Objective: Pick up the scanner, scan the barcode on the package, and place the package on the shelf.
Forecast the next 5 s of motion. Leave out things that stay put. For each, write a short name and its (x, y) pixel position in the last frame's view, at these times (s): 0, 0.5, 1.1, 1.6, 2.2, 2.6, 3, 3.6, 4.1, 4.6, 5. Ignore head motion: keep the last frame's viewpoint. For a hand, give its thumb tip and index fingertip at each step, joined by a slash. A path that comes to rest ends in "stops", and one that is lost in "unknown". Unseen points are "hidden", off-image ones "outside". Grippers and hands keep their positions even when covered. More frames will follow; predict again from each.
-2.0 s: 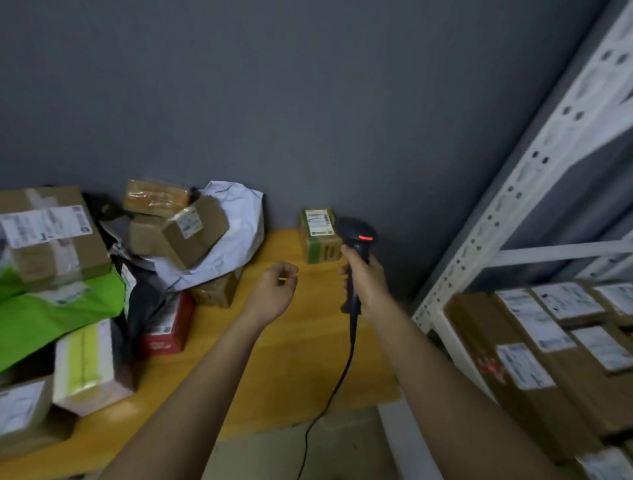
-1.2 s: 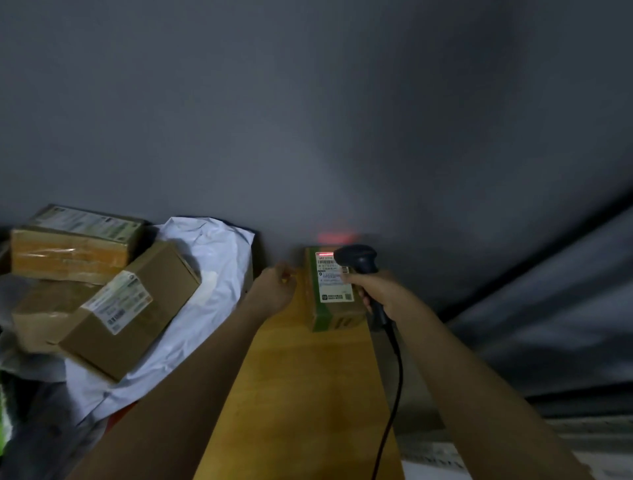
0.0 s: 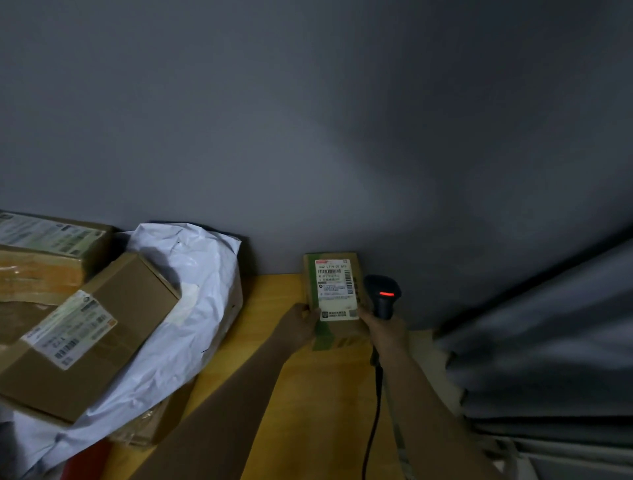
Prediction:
black corded barcode scanner: (383, 307) (423, 391) hidden hidden hidden hidden hidden hidden hidden outside (75, 379)
cardboard box with green stripe: (336, 299) (362, 344) hidden hidden hidden hidden hidden hidden hidden hidden hidden
left hand: (320, 306)/(310, 306) (330, 352)/(323, 334) unknown
right hand: (354, 309)/(365, 312) (379, 380)/(391, 379) unknown

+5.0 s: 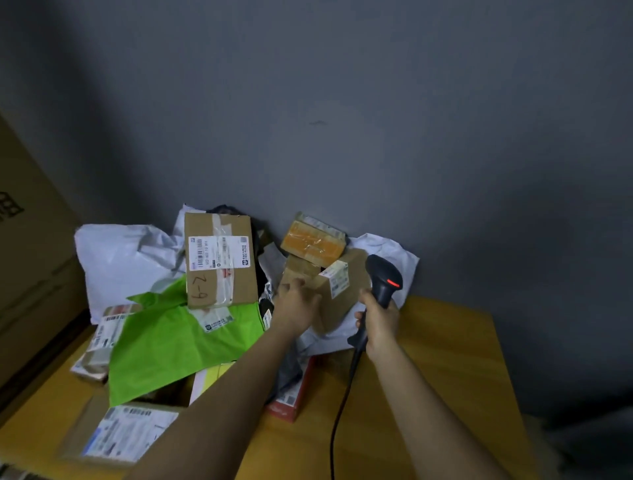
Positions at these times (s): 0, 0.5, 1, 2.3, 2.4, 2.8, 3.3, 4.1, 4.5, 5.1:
black corded barcode scanner: (381, 290) (393, 330) (463, 371) (415, 324) (414, 326) (423, 327) (610, 471) hidden hidden hidden
flat brown cardboard box: (338, 287) (364, 294) (427, 324) (365, 243) (366, 240) (371, 239) (497, 321) hidden hidden hidden
left hand: (317, 296)/(301, 283) (340, 311)/(333, 302) (371, 331)/(377, 327) (331, 251)/(318, 242) (333, 248)/(320, 240) (336, 247)/(323, 235) (445, 304)/(434, 287) unknown
right hand: (360, 294)/(364, 297) (374, 319)/(376, 321) (425, 356)/(447, 356) (382, 324)/(398, 325) (380, 324)/(397, 341) (389, 323)/(399, 335) (566, 423)/(566, 436) unknown

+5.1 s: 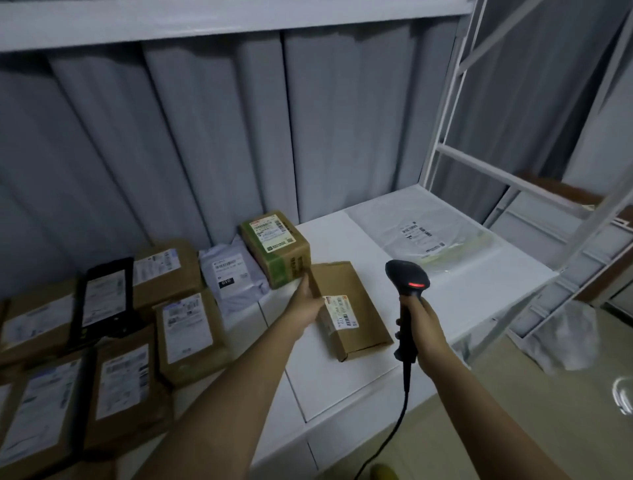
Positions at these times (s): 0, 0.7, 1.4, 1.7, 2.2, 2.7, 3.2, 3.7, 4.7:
black corded barcode scanner: (409, 294) (311, 305) (282, 287) (255, 309) outside hidden hidden hidden hidden
flat brown cardboard box: (349, 309) (349, 305) (322, 237) (327, 241) stops
left hand: (334, 294)/(325, 269) (324, 311)/(321, 306) (293, 287)/(292, 285) (269, 313)/(267, 308) outside unknown
right hand: (399, 301)/(397, 310) (349, 341)/(344, 329) (320, 257)/(312, 245) (323, 267)/(315, 260) outside unknown

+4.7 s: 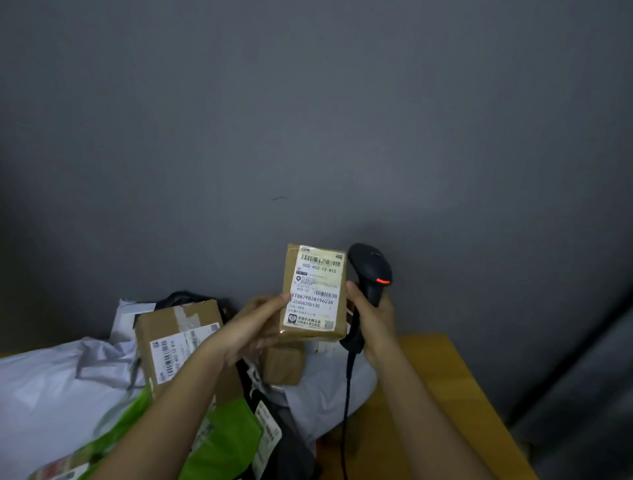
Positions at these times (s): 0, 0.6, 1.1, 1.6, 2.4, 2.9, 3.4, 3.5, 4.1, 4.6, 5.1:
black corded barcode scanner: (370, 285) (358, 285) (349, 302) (454, 342) hidden hidden hidden hidden hidden hidden outside
small box wrapped in orange tape: (315, 292) (281, 270) (276, 268) (359, 284) hidden hidden hidden hidden hidden hidden hidden
left hand: (294, 294)/(296, 301) (274, 287)/(254, 271) (272, 285)/(250, 269) (343, 295)/(328, 281) unknown
right hand: (344, 286)/(350, 278) (332, 294)/(341, 283) (316, 314)/(330, 323) (419, 335)/(421, 346) unknown

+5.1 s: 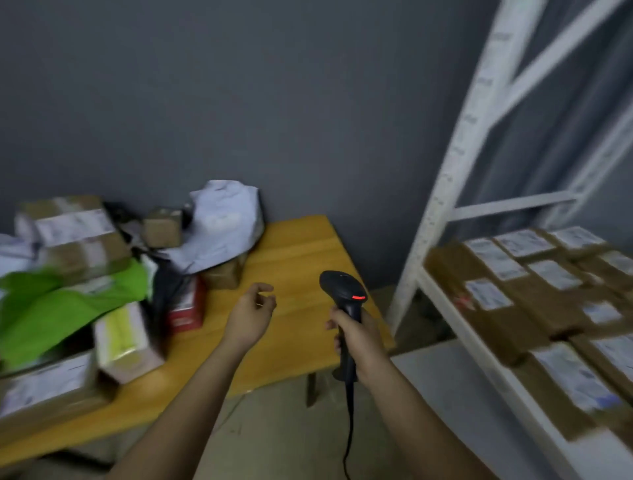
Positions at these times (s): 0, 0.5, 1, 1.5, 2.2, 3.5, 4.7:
black corded barcode scanner: (348, 304) (210, 258) (153, 204) (126, 217) (90, 203) (243, 227) outside
cardboard box with white tape and handwritten numbers: (77, 236) (77, 236) (77, 236) (87, 233) (64, 209) (185, 199) outside
left hand: (272, 293)/(275, 291) (135, 290)/(133, 286) (75, 239)/(62, 243) (81, 241)/(62, 244) (34, 215)/(37, 191) (156, 200)/(165, 183) outside
right hand: (329, 312)/(329, 312) (194, 269)/(194, 269) (142, 215)/(141, 215) (114, 226)/(115, 227) (77, 218)/(82, 201) (224, 220)/(234, 224) outside

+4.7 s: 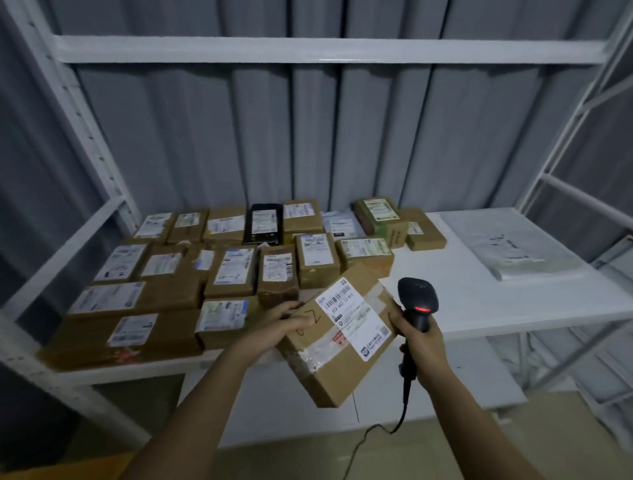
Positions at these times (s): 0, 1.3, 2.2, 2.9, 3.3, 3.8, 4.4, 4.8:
black corded barcode scanner: (417, 313) (345, 312) outside hidden hidden outside outside outside
cardboard box with white tape and handwritten numbers: (341, 334) (362, 288) hidden hidden hidden hidden hidden hidden
left hand: (316, 318)/(312, 305) (278, 325)/(280, 312) unknown
right hand: (393, 313)/(399, 314) (335, 329)/(338, 322) unknown

